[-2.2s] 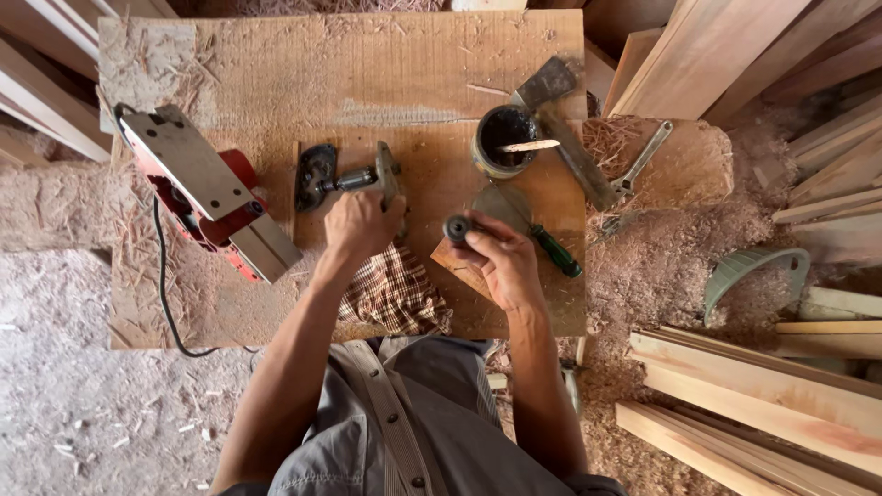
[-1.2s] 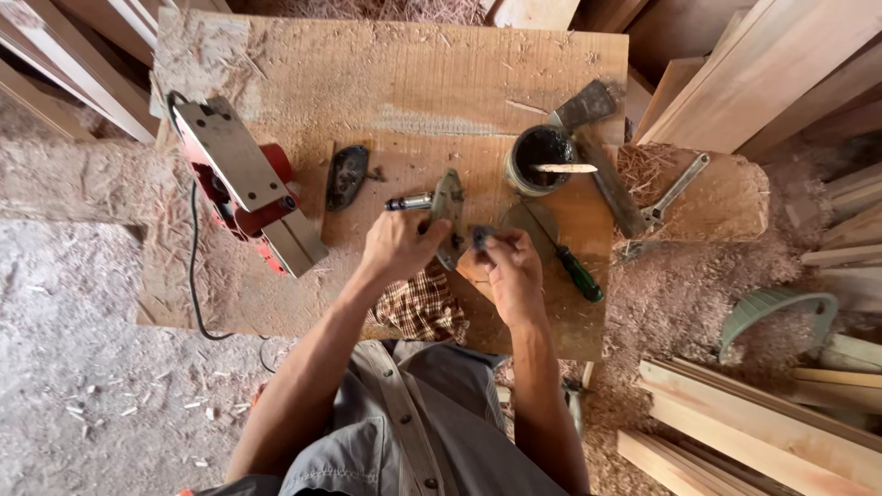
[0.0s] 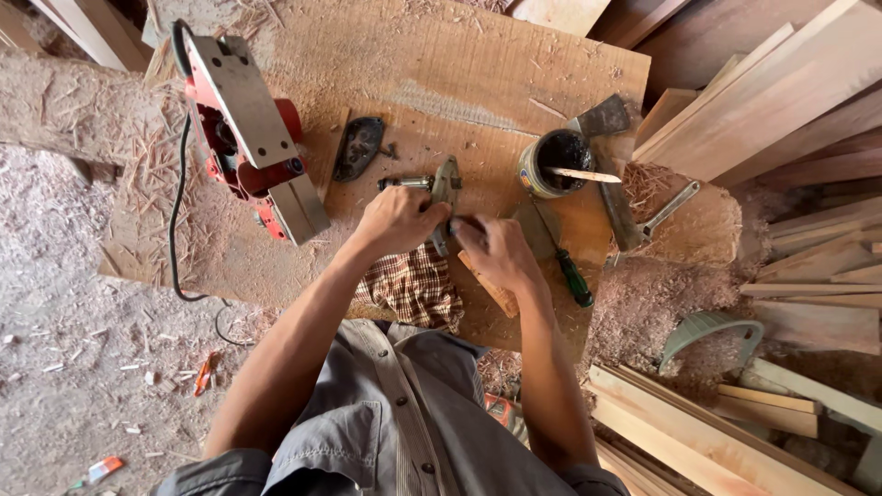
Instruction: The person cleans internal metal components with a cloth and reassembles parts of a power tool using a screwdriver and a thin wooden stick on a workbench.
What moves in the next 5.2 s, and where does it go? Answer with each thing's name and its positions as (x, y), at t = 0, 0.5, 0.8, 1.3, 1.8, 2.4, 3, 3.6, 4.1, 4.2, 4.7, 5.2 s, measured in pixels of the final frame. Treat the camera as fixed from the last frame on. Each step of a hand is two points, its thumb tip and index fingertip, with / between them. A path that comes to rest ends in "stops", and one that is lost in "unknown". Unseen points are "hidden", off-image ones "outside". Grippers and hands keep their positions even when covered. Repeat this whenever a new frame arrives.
grey metal housing with shafts: (441, 197) (420, 197) (415, 205) stops
small round dark pulley: (458, 226) (440, 226) (433, 231) (439, 237) (438, 232) (436, 232) stops
left hand: (443, 205)/(426, 229) (422, 208)/(404, 223) (365, 221)/(381, 199) (377, 222)/(388, 207) (370, 225)/(393, 201) (382, 224)/(395, 204) (377, 226)/(399, 197) (371, 231)/(401, 199) (377, 222)/(399, 201) (372, 224)/(400, 200) (380, 222)/(399, 202) (385, 225)/(400, 203)
right hand: (459, 225)/(466, 239) (432, 231)/(435, 218) (429, 242)/(445, 213) (438, 237)/(441, 212) (438, 233)/(445, 225) (435, 229)/(444, 227) (436, 228)/(446, 218) (435, 239)/(448, 216) (441, 232)/(446, 219) (439, 237)/(445, 219) (433, 246)/(449, 212) (436, 249)/(448, 218)

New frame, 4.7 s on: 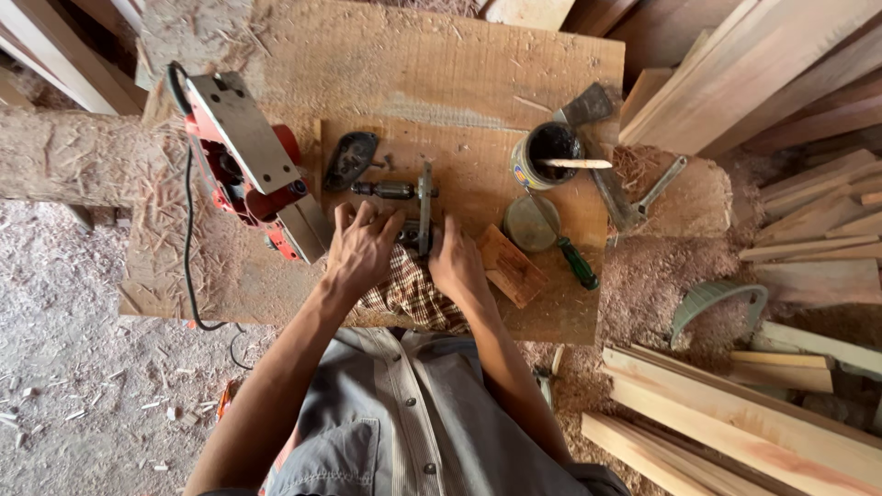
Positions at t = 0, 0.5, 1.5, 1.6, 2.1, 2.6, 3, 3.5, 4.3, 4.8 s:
grey metal housing with shafts: (423, 208) (422, 211) (413, 215) (413, 216) (413, 228) (418, 229) stops
small round dark pulley: (434, 236) (432, 237) (428, 228) (428, 226) (429, 246) (435, 255) stops
checkered cloth: (411, 292) (411, 292) (411, 292) (411, 292) (411, 292) (419, 306) (383, 310) (393, 319) (416, 284) (377, 240)
left hand: (385, 232)/(401, 211) (389, 235)/(401, 212) (390, 252)/(392, 207) (395, 243)/(395, 205) (386, 261)/(394, 223) (402, 263)/(401, 238) (349, 275)/(354, 260) (394, 323)/(374, 263) (392, 239)/(402, 229) (328, 183)/(320, 188)
right hand: (438, 250)/(449, 216) (439, 253)/(448, 222) (427, 241)/(433, 218) (427, 235)/(432, 213) (427, 256)/(430, 237) (433, 334)/(438, 327) (452, 332)/(445, 320) (393, 297)/(374, 278) (425, 311)/(417, 284) (415, 281)/(413, 253)

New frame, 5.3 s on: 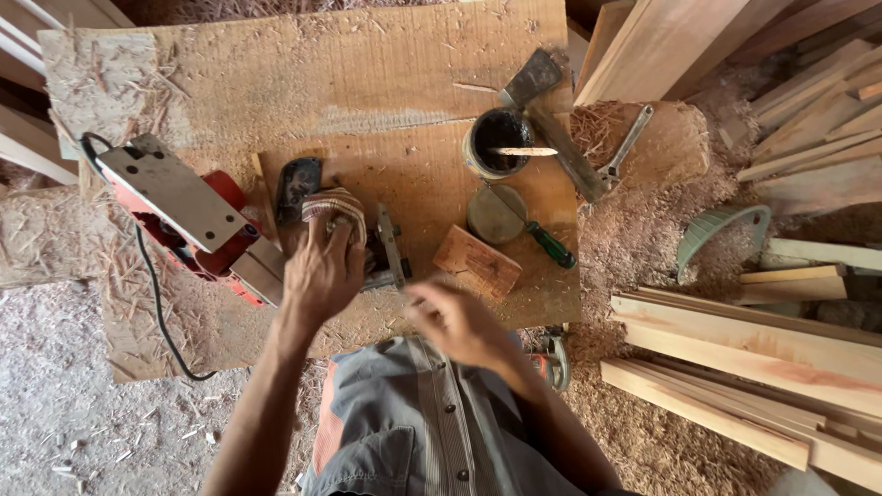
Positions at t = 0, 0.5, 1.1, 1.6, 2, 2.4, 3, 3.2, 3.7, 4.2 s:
grey metal housing with shafts: (387, 248) (387, 248) (386, 251) (382, 272) (378, 303) (387, 307) (386, 306) (394, 314) (404, 329) (409, 338)
small round dark pulley: (405, 267) (405, 267) (405, 267) (406, 279) (402, 296) (402, 292) (404, 288) (411, 294) hidden hidden
checkered cloth: (333, 220) (337, 237) (346, 256) (348, 318) (355, 359) (363, 373) (382, 381) (392, 392) (398, 367) hidden
round metal lid: (496, 214) (496, 214) (490, 211) (452, 208) (404, 193) stops
green-handled screwdriver: (537, 234) (537, 234) (537, 234) (525, 258) (480, 232) (474, 240) (493, 238) stops
left hand: (353, 246)/(346, 234) (352, 254)/(353, 212) (362, 265)/(370, 223) (366, 281)/(358, 249) (363, 324)/(356, 296) (371, 341)/(362, 306) (387, 342)/(371, 313) (399, 348)/(382, 318) (406, 354)/(383, 336) (406, 361)/(387, 342)
right hand: (409, 313)/(405, 295) (518, 251)/(519, 210) (471, 233)/(521, 192) (436, 241)/(474, 182) (479, 211)/(476, 185) (488, 223)/(497, 224) (419, 337)/(417, 329) (428, 326)/(435, 311) (422, 321)/(426, 351) (429, 325)/(435, 358)

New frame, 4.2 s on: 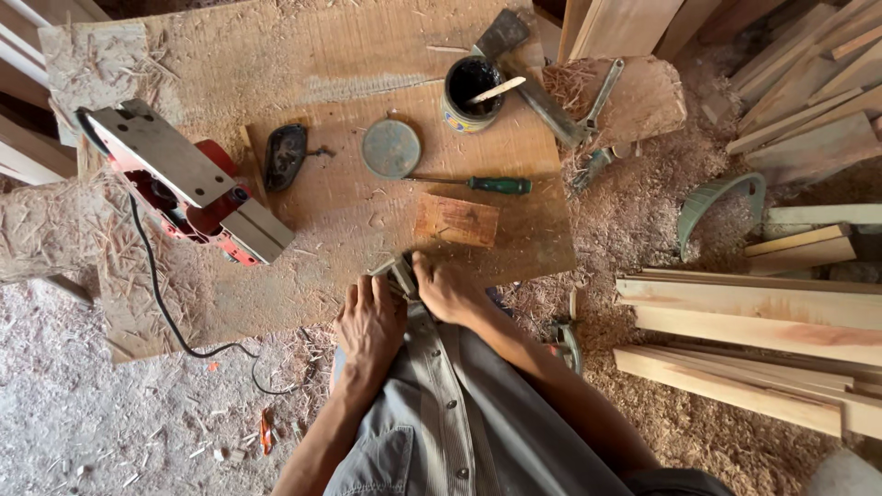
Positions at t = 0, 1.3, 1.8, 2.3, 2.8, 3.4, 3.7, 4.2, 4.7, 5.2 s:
grey metal housing with shafts: (401, 277) (400, 280) (419, 289) (419, 294) (423, 300) (421, 309) (399, 267) (390, 259) (377, 241) (373, 237)
checkered cloth: hidden hidden (337, 319) (346, 324) (348, 330) (341, 338) (312, 300) (314, 293) (305, 292) (304, 293)
left hand: (399, 295)/(379, 276) (406, 296)/(378, 288) (402, 298)/(393, 285) (408, 315)/(401, 306) (412, 322)/(408, 308) (405, 333)/(402, 319) (380, 282)/(376, 258) (379, 287)/(376, 268) (365, 259)/(353, 243) (364, 256)/(352, 241)
right hand: (419, 255)/(427, 292) (418, 283)/(417, 270) (445, 288)/(446, 289) (438, 319)/(431, 330) (443, 326)/(440, 333) (434, 321)/(443, 334) (410, 248)/(417, 287) (413, 277)/(414, 287) (393, 218)/(409, 254) (389, 215)/(408, 252)

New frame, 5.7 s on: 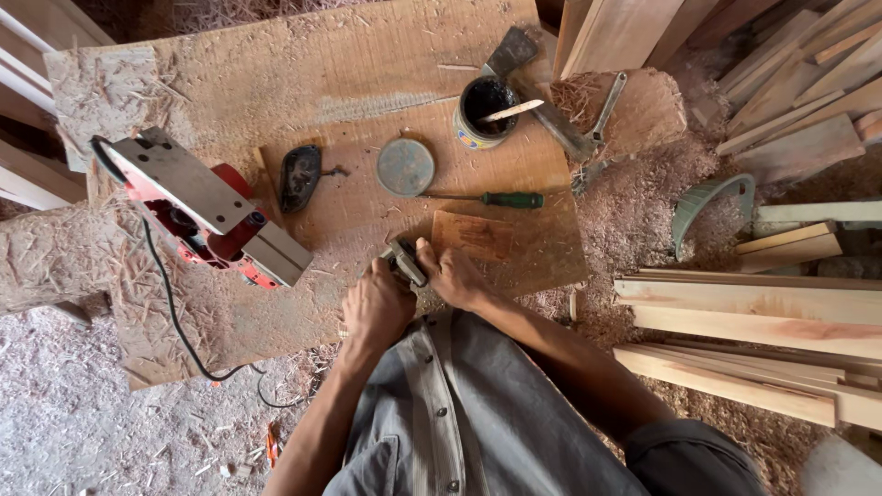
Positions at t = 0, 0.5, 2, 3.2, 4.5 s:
grey metal housing with shafts: (404, 263) (383, 259) (373, 239) (366, 236) (371, 243)
checkered cloth: hidden hidden (378, 315) (355, 315) (358, 315)
left hand: (396, 285)/(383, 271) (385, 266)/(361, 253) (375, 259)/(366, 259) (369, 257)/(353, 245) (370, 261)/(348, 248)
right hand: (422, 247)/(433, 280) (394, 246)/(395, 235) (383, 219)/(389, 226) (386, 222)/(379, 204) (400, 240)/(388, 215)

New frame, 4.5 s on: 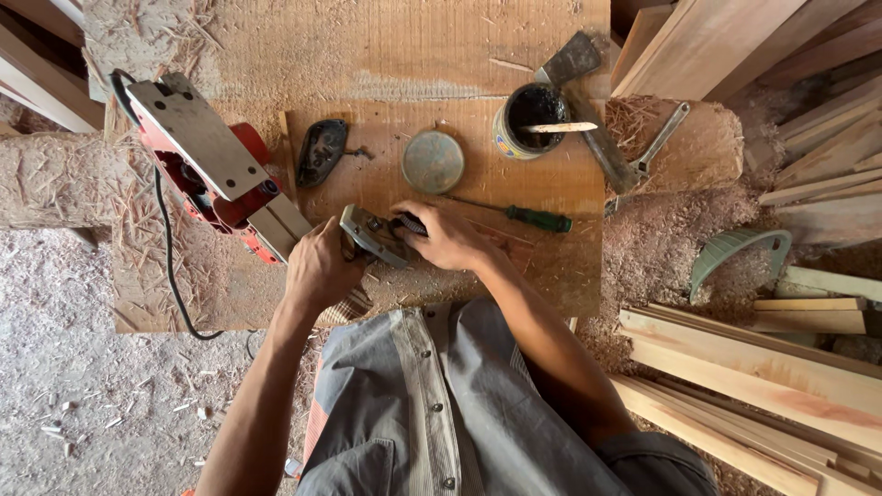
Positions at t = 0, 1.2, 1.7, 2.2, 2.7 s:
grey metal housing with shafts: (371, 236) (396, 235) (401, 237) (387, 222) (381, 217)
small round dark pulley: (397, 225) (409, 223) (414, 214) (379, 205) (367, 212)
checkered cloth: (345, 307) (378, 311) (386, 316) (430, 274) (435, 243)
left hand: (367, 254)/(345, 237) (394, 258)/(386, 238) (408, 272)/(390, 241) (399, 253)/(391, 235) (410, 231)/(409, 212)
right hand: (401, 238)/(393, 209) (419, 230)/(414, 207) (422, 227)/(417, 209) (472, 222)/(445, 236) (477, 215)/(450, 211)

